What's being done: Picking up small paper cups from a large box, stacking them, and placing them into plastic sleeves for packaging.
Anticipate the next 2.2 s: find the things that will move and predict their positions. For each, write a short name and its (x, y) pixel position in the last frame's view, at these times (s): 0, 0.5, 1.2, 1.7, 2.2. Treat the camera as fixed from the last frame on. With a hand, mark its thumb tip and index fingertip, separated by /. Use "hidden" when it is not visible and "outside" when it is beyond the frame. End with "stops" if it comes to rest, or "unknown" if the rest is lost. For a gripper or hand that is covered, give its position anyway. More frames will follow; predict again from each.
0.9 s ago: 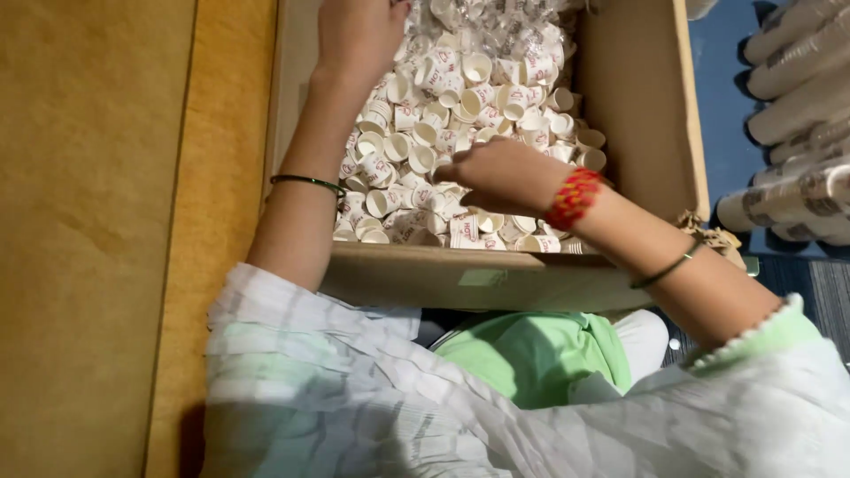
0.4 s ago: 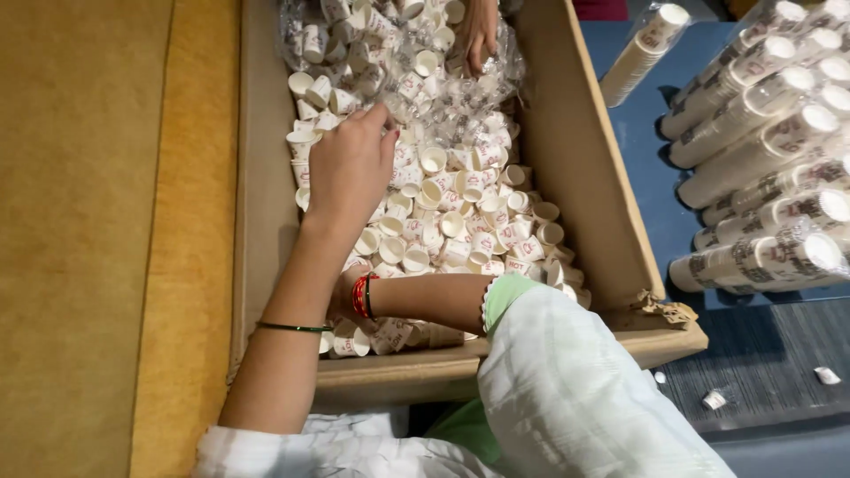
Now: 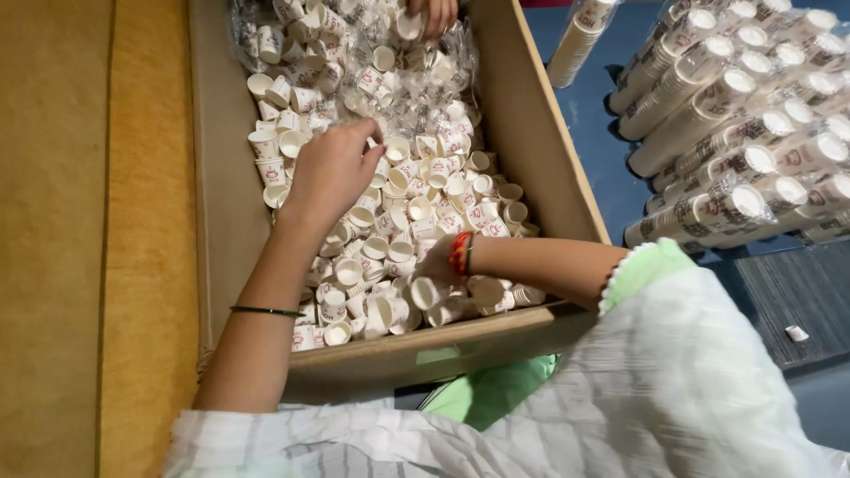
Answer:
small white printed paper cup: hidden (415, 175) (413, 195) (407, 187) (377, 221)
small clear plastic packet with dark contents: hidden (419, 162) (411, 167) (434, 139) (419, 211)
left hand: (381, 149)/(375, 143) (410, 202)/(407, 142) (414, 203)/(405, 146) (406, 214)/(400, 155) (364, 236)/(367, 207)
right hand: (457, 288)/(424, 288) (413, 154)/(405, 159) (410, 158)/(405, 157) (439, 136)/(431, 144) (471, 272)/(439, 242)

